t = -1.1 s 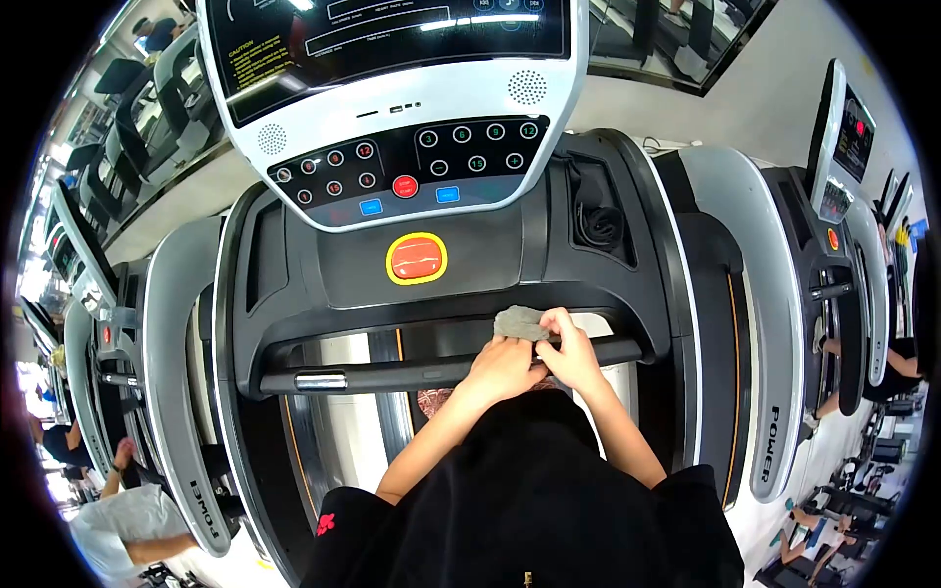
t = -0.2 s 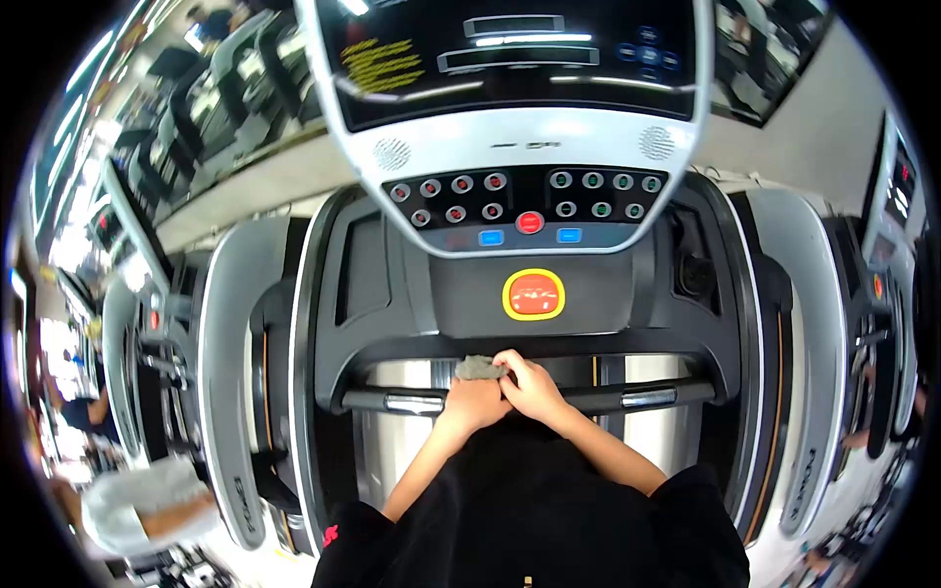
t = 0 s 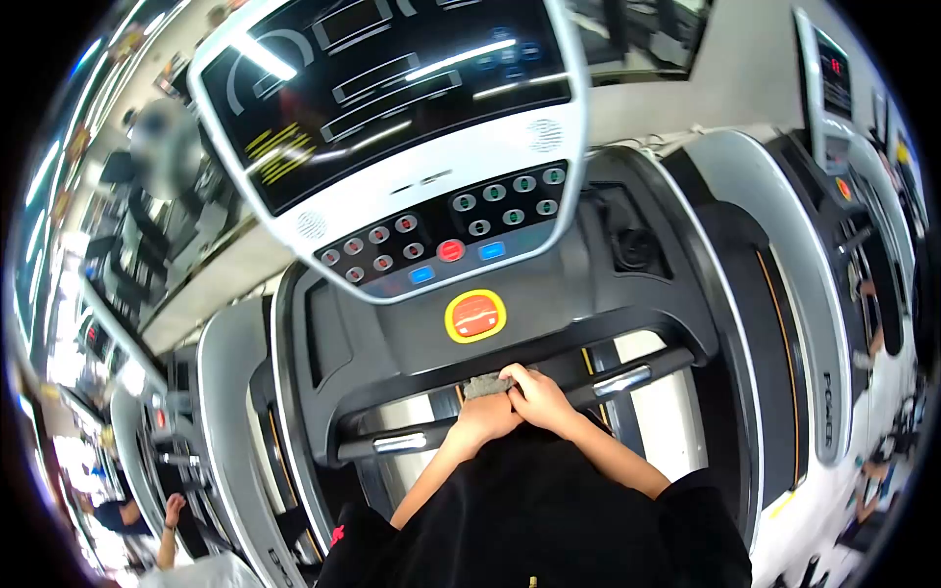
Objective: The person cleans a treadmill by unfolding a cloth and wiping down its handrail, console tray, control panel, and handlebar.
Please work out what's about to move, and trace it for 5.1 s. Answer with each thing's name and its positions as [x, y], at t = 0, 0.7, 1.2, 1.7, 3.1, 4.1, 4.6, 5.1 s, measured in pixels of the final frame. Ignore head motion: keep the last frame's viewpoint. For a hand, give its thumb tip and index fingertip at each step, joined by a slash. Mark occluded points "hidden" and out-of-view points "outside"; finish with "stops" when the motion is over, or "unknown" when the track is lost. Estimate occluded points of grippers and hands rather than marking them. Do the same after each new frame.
grey cleaning cloth: [487, 385] [471, 381] [470, 380] [669, 333] [679, 336] [568, 357] [717, 350] [703, 299]
left hand: [521, 409]/[512, 400] [495, 415]/[483, 399] [501, 404]/[492, 404] [671, 373]/[659, 368] [678, 374]/[668, 364] [589, 391]/[576, 376] [713, 394]/[718, 372] [710, 345]/[710, 316]
right hand: [513, 389]/[506, 375] [491, 401]/[486, 381] [498, 390]/[494, 372] [679, 357]/[685, 343] [684, 362]/[692, 346] [591, 378]/[594, 358] [723, 384]/[735, 370] [710, 332]/[715, 313]

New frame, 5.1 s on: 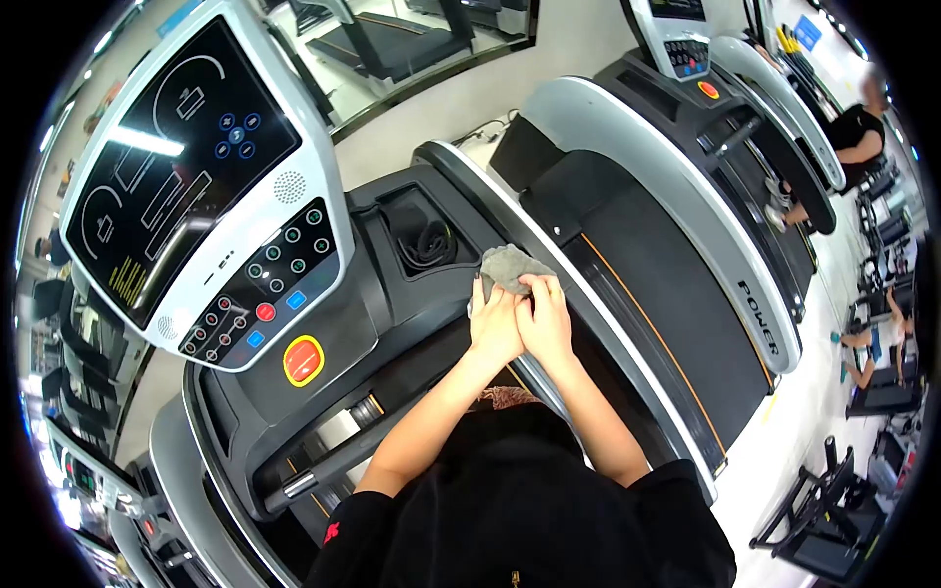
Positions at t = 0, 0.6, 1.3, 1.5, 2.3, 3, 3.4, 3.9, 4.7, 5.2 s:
grey cleaning cloth: [509, 270] [542, 309] [525, 307] [518, 300] [509, 278] [514, 284] [523, 305] [470, 343] [291, 482] outside
left hand: [536, 313]/[529, 283] [572, 371]/[563, 332] [557, 358]/[543, 328] [551, 353]/[535, 322] [545, 327]/[530, 299] [547, 333]/[534, 307] [535, 344]/[529, 328] [483, 374]/[479, 371] [309, 501]/[308, 500] outside
right hand: [525, 302]/[525, 280] [558, 331]/[561, 319] [546, 329]/[550, 319] [540, 316]/[543, 306] [531, 293]/[537, 284] [537, 299]/[542, 288] [542, 322]/[545, 310] [486, 366]/[487, 343] [307, 494]/[308, 476] outside

